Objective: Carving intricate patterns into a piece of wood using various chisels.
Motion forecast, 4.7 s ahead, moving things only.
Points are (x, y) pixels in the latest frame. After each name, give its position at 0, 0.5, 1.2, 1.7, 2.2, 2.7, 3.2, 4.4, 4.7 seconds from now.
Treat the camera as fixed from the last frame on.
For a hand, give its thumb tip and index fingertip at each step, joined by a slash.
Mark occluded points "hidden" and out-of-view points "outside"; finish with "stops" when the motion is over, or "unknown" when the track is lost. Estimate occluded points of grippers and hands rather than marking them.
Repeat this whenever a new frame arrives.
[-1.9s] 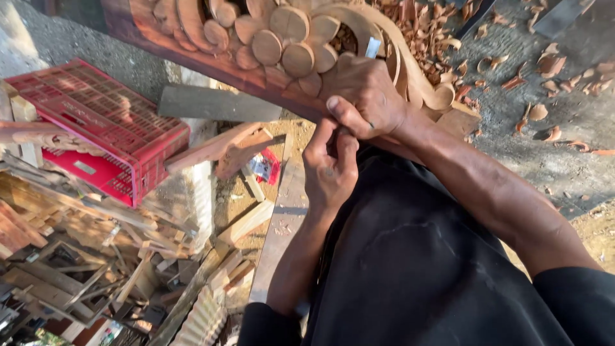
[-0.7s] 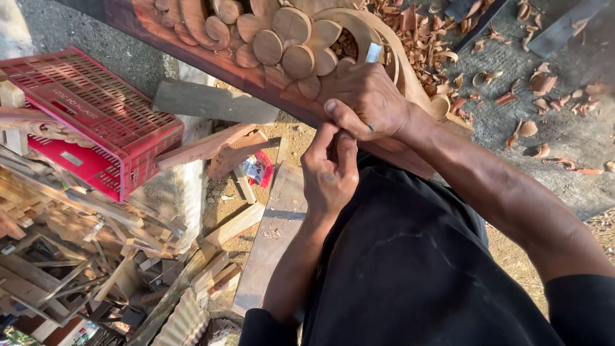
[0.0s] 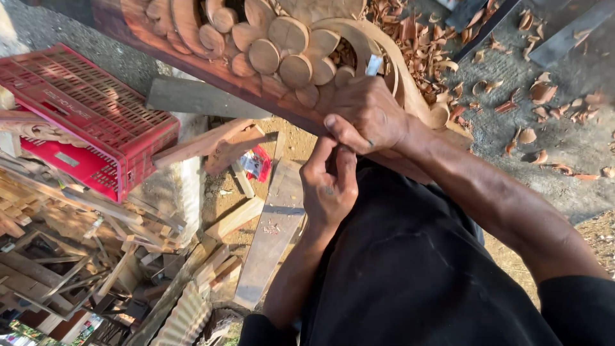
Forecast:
wooden-handled steel chisel: (354, 111) (357, 109) (340, 134) (340, 127) (335, 129) (337, 125) (336, 121) (337, 112) (338, 115)
left hand: (346, 147)/(349, 140) (352, 141)/(354, 135) (335, 170)/(338, 166) (336, 157)/(340, 149) (329, 158)/(333, 146) (331, 152)/(334, 142) (331, 149)/(334, 143) (331, 143)/(334, 137) (333, 144)/(335, 137)
right hand: (332, 121)/(350, 126) (335, 114)/(357, 122) (315, 150)/(335, 145) (314, 139)/(333, 140) (314, 139)/(333, 141) (317, 132)/(337, 135) (317, 128)/(336, 130) (319, 119)/(334, 124) (318, 121)/(336, 124)

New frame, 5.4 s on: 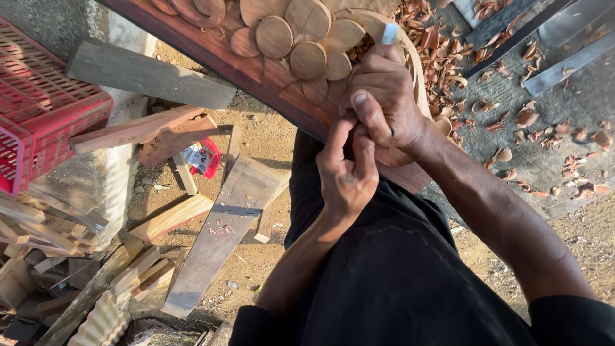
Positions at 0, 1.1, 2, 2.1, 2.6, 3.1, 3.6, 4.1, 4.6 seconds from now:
wooden-handled steel chisel: (370, 89) (367, 91) (359, 113) (359, 110) (362, 106) (362, 97) (381, 184) (347, 139) outside
left hand: (364, 128)/(363, 116) (364, 129)/(364, 121) (355, 144)/(358, 139) (356, 143)/(357, 140) (360, 138)/(363, 136) (366, 134)/(364, 127) (361, 203)/(362, 194) (327, 170)/(357, 138) unknown
right hand: (355, 99)/(353, 110) (351, 100)/(357, 111) (337, 120)/(355, 120) (336, 120)/(352, 121) (338, 118)/(351, 118) (339, 111)/(351, 118) (358, 194)/(363, 181) (326, 170)/(341, 132) outside

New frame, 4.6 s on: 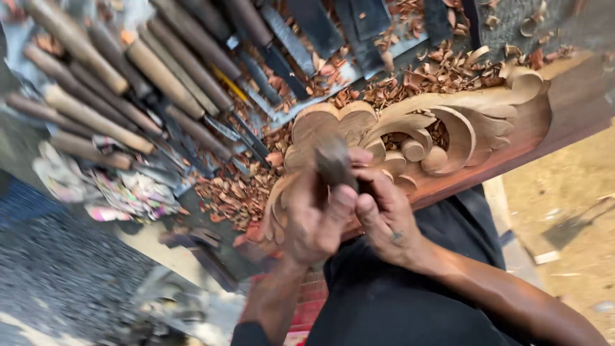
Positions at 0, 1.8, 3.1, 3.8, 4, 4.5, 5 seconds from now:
wooden-handled steel chisel: (338, 173) (510, 51) (530, 51) (519, 41) (518, 37) (508, 48) (493, 52)
left hand: (343, 191)/(340, 153) (547, 24)/(536, 41) (562, 23)/(556, 34) (532, 38)/(542, 15) (527, 42)/(540, 16) (525, 32)/(531, 28) (502, 44)/(520, 1)
right hand: (361, 201)/(349, 178) (497, 40)/(506, 46) (553, 26)/(520, 60) (551, 34)/(503, 68) (552, 39)/(505, 69) (515, 50)/(495, 47) (528, 29)/(488, 70)

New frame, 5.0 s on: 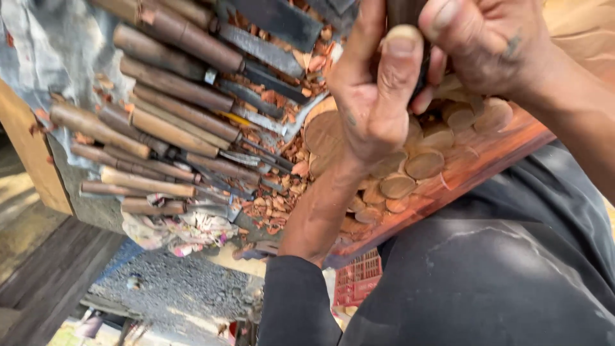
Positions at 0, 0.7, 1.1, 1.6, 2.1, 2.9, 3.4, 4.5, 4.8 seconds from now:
wooden-handled steel chisel: (411, 43) (307, 237) (421, 19) outside (377, 7) (418, 6) (272, 81) (396, 101) (398, 97)
left hand: (401, 43)/outside (301, 246)/(286, 212) outside outside outside outside (247, 60)/outside (415, 149)/(389, 132) (408, 129)/(386, 105)
right hand: (436, 2)/(431, 49) (438, 124)/(426, 102) outside outside unknown

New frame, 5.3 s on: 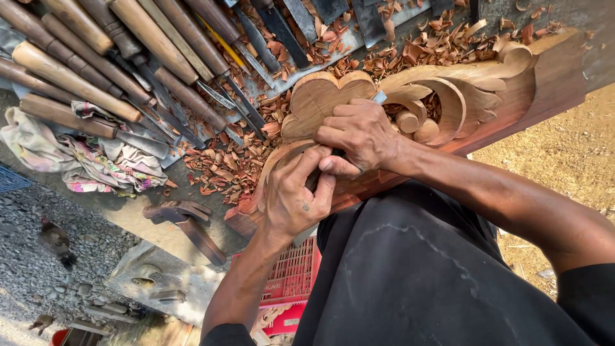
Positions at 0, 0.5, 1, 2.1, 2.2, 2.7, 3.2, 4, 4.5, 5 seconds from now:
wooden-handled steel chisel: (341, 144) (341, 143) (340, 143) (333, 142) (334, 141) (332, 148) (332, 135) (460, 254) (568, 236) (565, 217)
left hand: (331, 169)/(328, 151) (329, 165)/(326, 149) (327, 164)/(325, 147) (321, 159)/(318, 144) (321, 154)/(319, 140) (317, 163)/(319, 146) (312, 157)/(318, 137) (405, 161)/(397, 121) (466, 172)/(449, 140) (471, 213)/(469, 192)
right hand: (317, 168)/(333, 141) (317, 167)/(335, 140) (317, 165)/(331, 138) (312, 168)/(319, 134) (312, 160)/(321, 131) (311, 169)/(317, 135) (311, 151)/(319, 123) (463, 230)/(458, 227) (566, 210)/(560, 205) (575, 199)/(572, 192)

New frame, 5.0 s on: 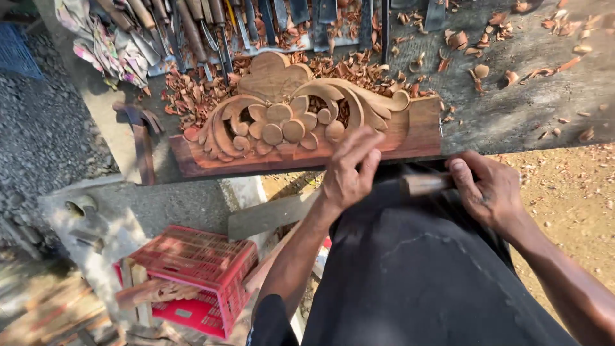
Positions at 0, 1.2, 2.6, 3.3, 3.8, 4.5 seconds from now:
wooden-handled steel chisel: (446, 181) (294, 177) (354, 116) stops
left hand: (378, 152)/(380, 134) (283, 204)/(294, 189) (348, 139)/(343, 126) (351, 137)/(348, 124) (351, 139)/(347, 129) (349, 140)/(346, 134)
right hand: (453, 162)/(456, 164) (297, 176)/(297, 156) (329, 123)/(333, 124) (335, 124)/(345, 129) (337, 119)/(345, 124) (338, 119)/(348, 126)

